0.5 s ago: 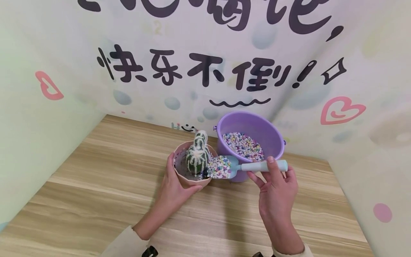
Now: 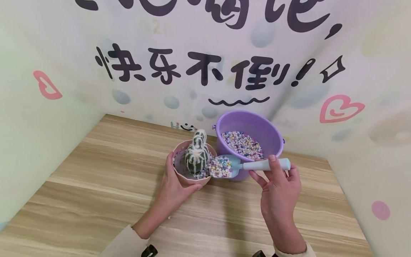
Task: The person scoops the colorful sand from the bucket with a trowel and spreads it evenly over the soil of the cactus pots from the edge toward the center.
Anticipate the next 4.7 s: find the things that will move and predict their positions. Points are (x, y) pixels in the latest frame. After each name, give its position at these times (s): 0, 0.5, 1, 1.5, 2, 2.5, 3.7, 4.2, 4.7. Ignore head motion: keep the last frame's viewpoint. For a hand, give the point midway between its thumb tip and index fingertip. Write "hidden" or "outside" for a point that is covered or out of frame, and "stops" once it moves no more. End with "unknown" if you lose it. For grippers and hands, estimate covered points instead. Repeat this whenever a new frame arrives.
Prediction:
light blue trowel: (243, 166) (245, 166) (244, 167) (240, 169) (247, 161) (264, 131) (271, 118) (269, 119) (266, 120)
right hand: (272, 156) (274, 157) (273, 157) (269, 156) (277, 145) (295, 112) (291, 94) (277, 95) (268, 97)

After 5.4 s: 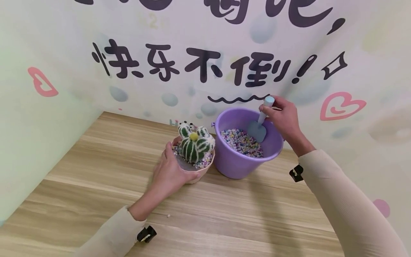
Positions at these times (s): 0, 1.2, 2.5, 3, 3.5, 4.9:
light blue trowel: (260, 122) (260, 129) (258, 136) (258, 137) (258, 139) (273, 126)
right hand: (261, 103) (266, 111) (265, 117) (266, 114) (266, 113) (296, 111)

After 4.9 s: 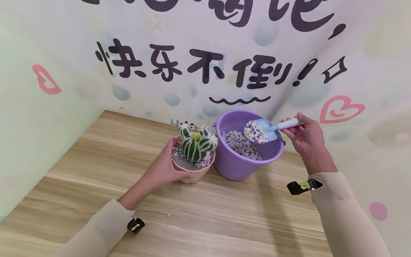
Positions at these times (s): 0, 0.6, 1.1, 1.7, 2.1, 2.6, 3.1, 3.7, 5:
light blue trowel: (274, 128) (277, 132) (278, 139) (273, 147) (267, 153) (263, 160) (257, 167) (247, 171) (235, 160)
potted cactus: (194, 154) (195, 156) (194, 156) (194, 156) (193, 157) (191, 160) (189, 163) (188, 165) hidden
left hand: (186, 155) (187, 158) (185, 158) (185, 156) (185, 158) (182, 161) (180, 164) (179, 166) unknown
right hand: (296, 113) (304, 119) (306, 128) (302, 138) (298, 146) (295, 153) (288, 160) (278, 162) (260, 145)

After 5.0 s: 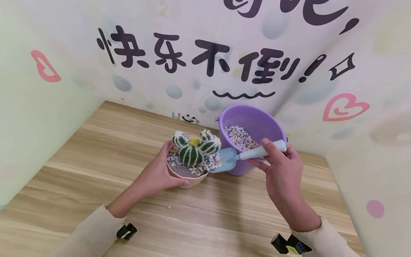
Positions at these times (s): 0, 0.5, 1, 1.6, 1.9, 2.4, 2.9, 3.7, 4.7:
light blue trowel: (240, 156) (236, 158) (239, 152) (254, 135) (261, 129) (270, 121) (270, 119) (259, 115) (254, 118)
right hand: (265, 141) (262, 140) (263, 130) (282, 112) (291, 106) (298, 98) (288, 98) (271, 98) (264, 104)

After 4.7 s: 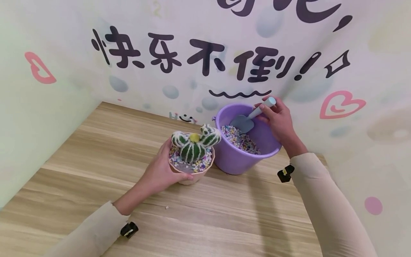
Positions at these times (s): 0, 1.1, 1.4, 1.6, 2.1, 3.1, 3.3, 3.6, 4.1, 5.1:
light blue trowel: (250, 117) (249, 126) (249, 129) (249, 130) (249, 132) stops
right hand: (260, 103) (256, 109) stops

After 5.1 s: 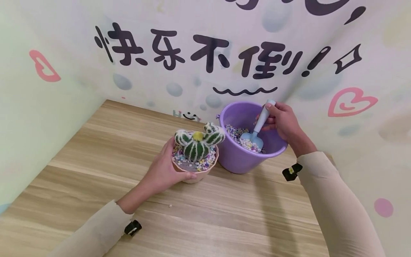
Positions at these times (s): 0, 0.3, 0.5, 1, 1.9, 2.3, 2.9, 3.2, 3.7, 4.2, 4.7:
light blue trowel: (255, 133) (255, 133) (254, 133) (254, 132) (263, 118) (270, 117) (279, 123) (282, 128) (281, 140) (272, 154) (262, 162)
right hand: (263, 107) (264, 106) (263, 107) (263, 106) (283, 98) (293, 99) (308, 111) (311, 118) (315, 130) (308, 148) (299, 158)

